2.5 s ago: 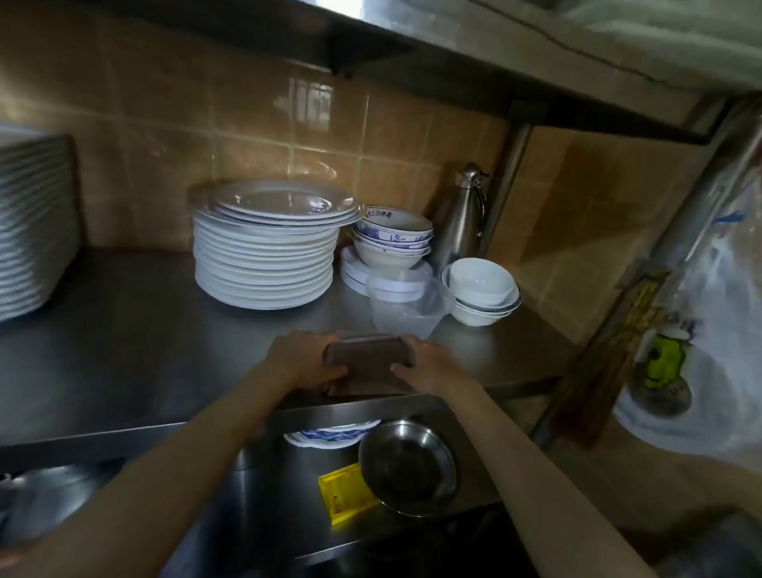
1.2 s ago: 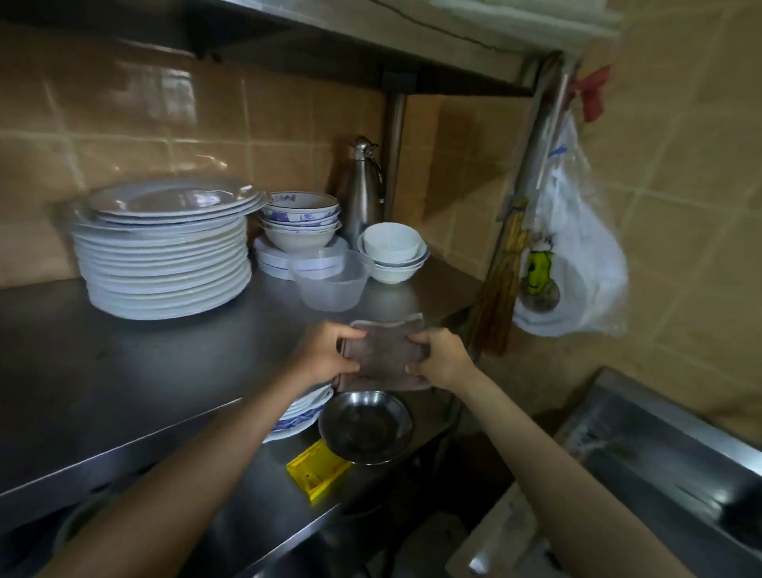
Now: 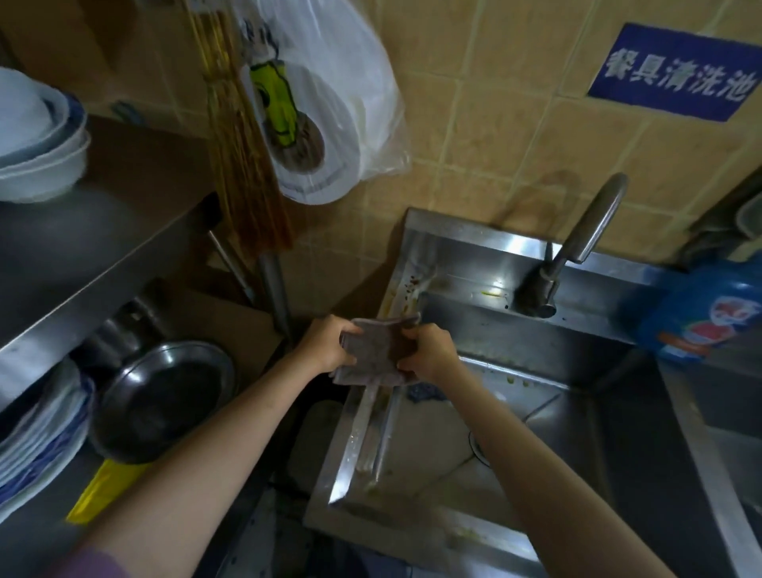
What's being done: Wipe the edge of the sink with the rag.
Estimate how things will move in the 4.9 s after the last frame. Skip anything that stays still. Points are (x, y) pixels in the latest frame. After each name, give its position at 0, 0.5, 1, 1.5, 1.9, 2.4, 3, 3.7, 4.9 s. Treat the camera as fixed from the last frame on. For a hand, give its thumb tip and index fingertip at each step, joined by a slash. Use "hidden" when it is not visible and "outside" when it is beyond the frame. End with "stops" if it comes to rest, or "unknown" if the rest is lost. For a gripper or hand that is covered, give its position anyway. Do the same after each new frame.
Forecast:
gray-brown rag: (376, 352) (391, 341) (381, 344) (387, 335) (392, 329) (393, 330) (395, 321) (400, 298) (424, 284)
left hand: (358, 358)/(357, 326) (372, 342)/(376, 317) (372, 356)/(373, 324) (374, 345)/(379, 315) (376, 339)/(372, 307) (381, 369)/(355, 332) (388, 338)/(365, 303) (393, 302)/(389, 279) (418, 289)/(416, 265)
right hand: (398, 360)/(399, 342) (407, 349)/(409, 336) (392, 364)/(396, 321) (385, 360)/(398, 322) (390, 353)/(397, 316) (394, 347)/(376, 317) (404, 330)/(403, 296) (406, 310)/(413, 284) (428, 295)/(433, 275)

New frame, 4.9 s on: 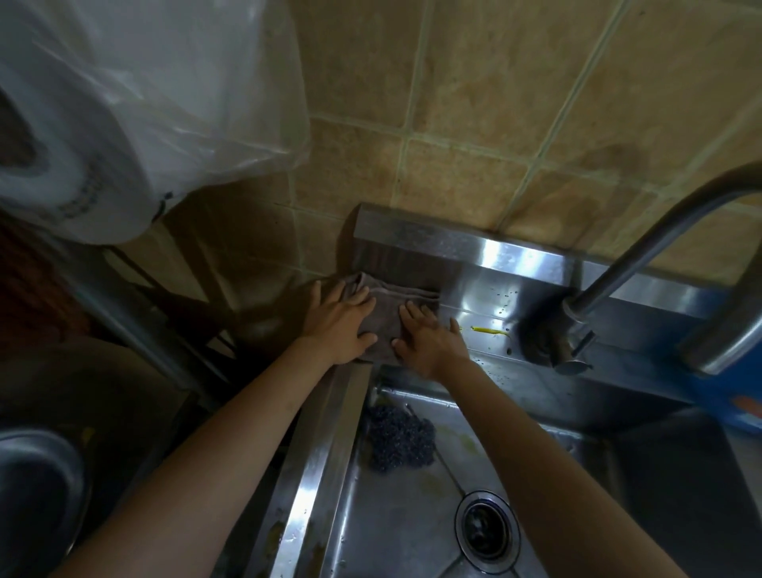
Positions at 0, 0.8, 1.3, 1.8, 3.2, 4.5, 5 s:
gray-brown rag: (387, 318) (444, 331) (464, 331) (453, 332) (449, 324) (447, 323) (426, 319)
left hand: (377, 330)/(375, 288) (418, 346)/(420, 296) (389, 340)/(391, 297) (390, 341)/(392, 298) (369, 395)/(366, 350) stops
right hand: (394, 336)/(402, 301) (453, 342)/(460, 311) (453, 345)/(459, 313) (442, 350)/(449, 318) (446, 335)/(446, 313) (439, 343)/(436, 311) (426, 341)/(412, 306)

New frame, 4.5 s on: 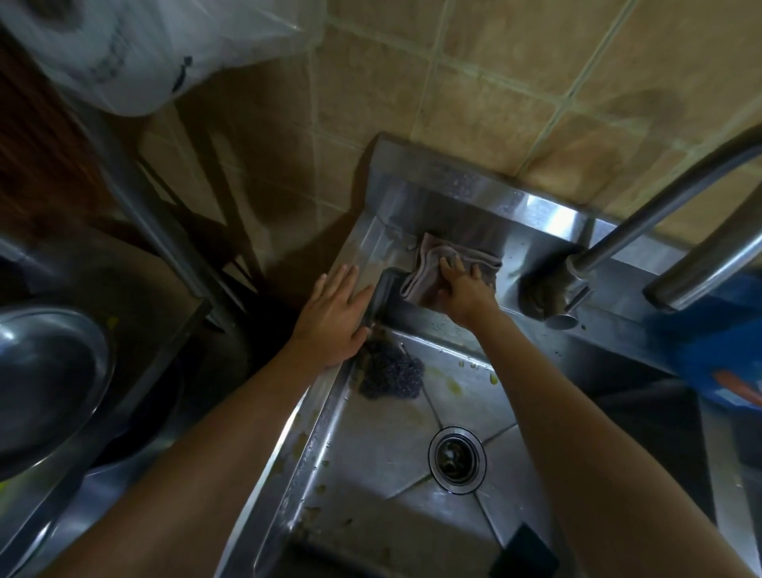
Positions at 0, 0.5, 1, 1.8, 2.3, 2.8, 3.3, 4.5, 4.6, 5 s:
gray-brown rag: (449, 268) (430, 262) (406, 257) (375, 261) (341, 316) (323, 349) (300, 381) (283, 422) (279, 438) (275, 437)
left hand: (368, 323)/(371, 278) (366, 324)/(368, 281) (359, 337)/(360, 293) (334, 391)/(329, 345) (301, 478)/(266, 412) (294, 500)/(219, 444) (270, 533)/(182, 489) (266, 544)/(173, 506) (267, 549)/(172, 515) (265, 558)/(166, 526)
right hand: (439, 285)/(441, 256) (426, 282)/(418, 248) (397, 284)/(387, 242) (376, 281)/(349, 248) (338, 340)/(302, 309) (325, 379)/(284, 349) (282, 415)/(245, 383) (267, 465)/(225, 421) (265, 481)/(221, 438) (260, 474)/(218, 438)

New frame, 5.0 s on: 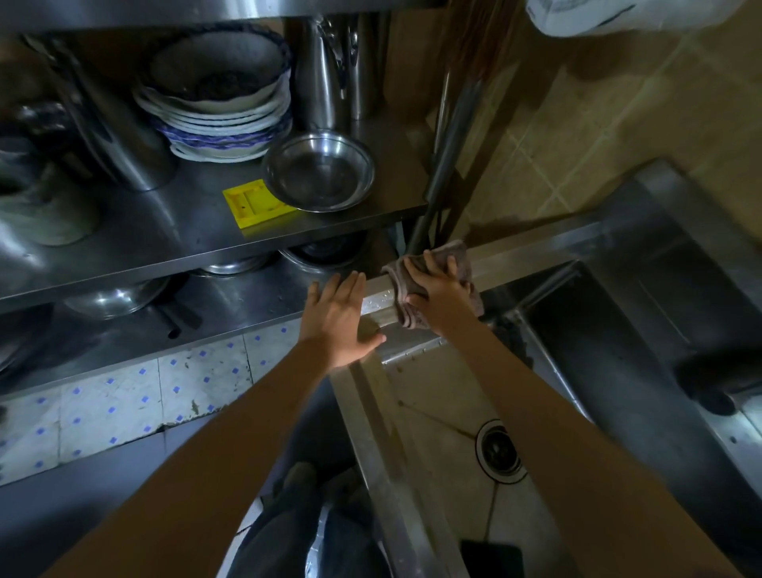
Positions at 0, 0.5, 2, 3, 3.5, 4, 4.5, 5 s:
gray-brown rag: (433, 284) (415, 291) (360, 365) (386, 425) (400, 463) (411, 498) (426, 529) outside
left hand: (386, 330)/(363, 267) (332, 310)/(321, 270) (327, 322)/(345, 290) (362, 360)/(402, 332) (386, 400)/(424, 379) (385, 399)/(417, 387) (384, 401)/(420, 385) (404, 485)/(453, 459)
right hand: (410, 294)/(407, 257) (393, 303)/(388, 263) (347, 380)/(365, 374) (359, 428)/(386, 401) (398, 454)/(427, 430) (403, 485)/(437, 458) (408, 510)/(446, 489) (428, 563)/(468, 541)

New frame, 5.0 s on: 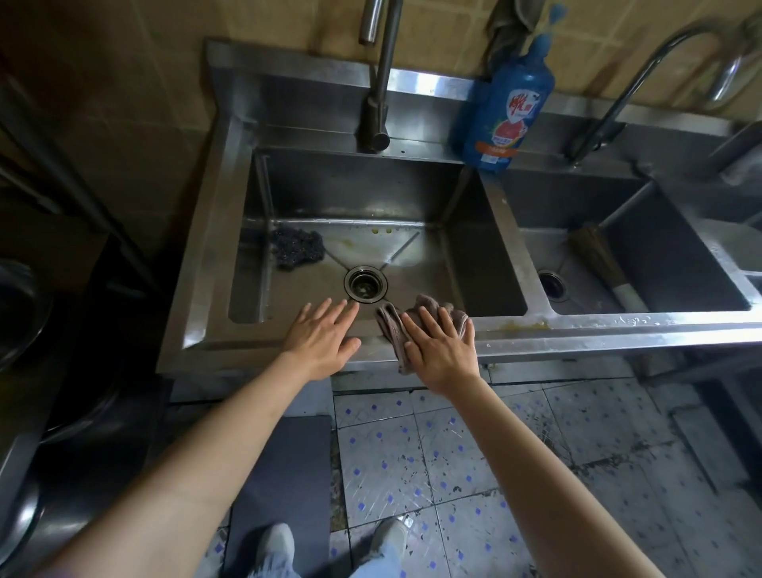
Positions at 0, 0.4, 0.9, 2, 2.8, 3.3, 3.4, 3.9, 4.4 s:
gray-brown rag: (419, 331) (423, 331) (457, 329) (497, 330) (527, 325) (532, 324) (533, 322) (539, 317) (530, 301)
left hand: (359, 336)/(356, 298) (358, 337)/(351, 299) (370, 332)/(364, 295) (414, 326)/(408, 295) (465, 324)/(453, 291) (505, 322)/(505, 308) (508, 326)/(506, 316) (525, 325)/(529, 304) (528, 314)/(519, 290)
right hand: (407, 336)/(403, 308) (412, 338)/(408, 310) (440, 337)/(435, 310) (490, 340)/(479, 315) (526, 324)/(514, 315) (529, 335)/(534, 315) (535, 335)/(547, 321) (551, 333)/(553, 306) (545, 315)/(543, 285)

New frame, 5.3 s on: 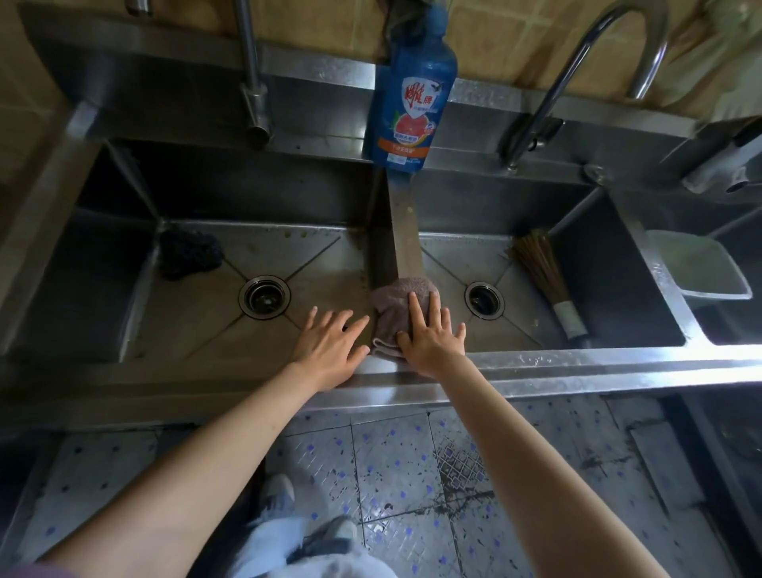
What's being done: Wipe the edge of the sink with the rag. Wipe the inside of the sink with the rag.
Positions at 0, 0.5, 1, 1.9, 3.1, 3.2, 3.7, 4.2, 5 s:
gray-brown rag: (404, 315) (403, 282) (396, 238) (396, 216) (327, 151) (325, 151) (325, 149) (330, 149) (322, 147)
left hand: (368, 340)/(367, 308) (346, 264)/(345, 233) (330, 227)/(329, 198) (376, 206)/(372, 196) (308, 151)/(305, 129) (309, 153)/(305, 128) (306, 166)/(314, 132) (306, 163)/(319, 133) (299, 160)/(300, 146)
right hand: (399, 330)/(412, 292) (396, 292)/(408, 257) (389, 248)/(402, 214) (411, 200)/(417, 200) (343, 154)/(346, 124) (342, 156)/(343, 123) (331, 181)/(328, 139) (349, 175)/(345, 137) (337, 174)/(342, 136)

